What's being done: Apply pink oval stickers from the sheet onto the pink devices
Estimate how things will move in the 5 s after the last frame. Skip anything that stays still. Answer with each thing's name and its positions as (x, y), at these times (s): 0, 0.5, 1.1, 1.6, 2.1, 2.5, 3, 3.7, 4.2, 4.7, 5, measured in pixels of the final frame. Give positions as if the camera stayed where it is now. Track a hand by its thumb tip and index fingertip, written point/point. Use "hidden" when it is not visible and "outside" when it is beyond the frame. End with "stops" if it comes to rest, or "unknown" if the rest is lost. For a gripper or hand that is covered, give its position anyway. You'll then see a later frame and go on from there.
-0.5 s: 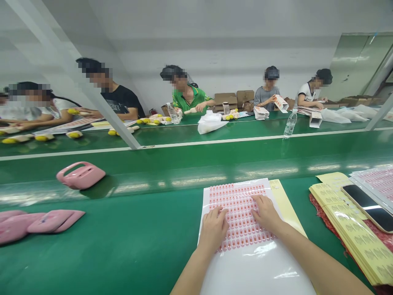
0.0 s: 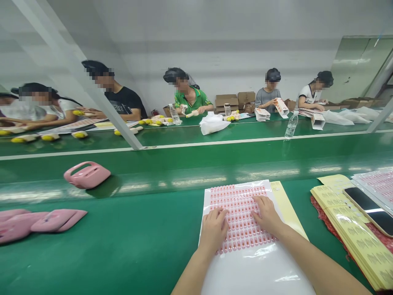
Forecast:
left hand: (222, 219)/(228, 213) (222, 219)/(229, 214) (224, 219)/(229, 207) (222, 217)/(224, 205) (221, 218)/(228, 208) (223, 218)/(229, 211) (232, 221)/(234, 211) (225, 218)/(227, 206) (222, 218)/(228, 207) (215, 219)/(224, 210) (216, 219)/(225, 210)

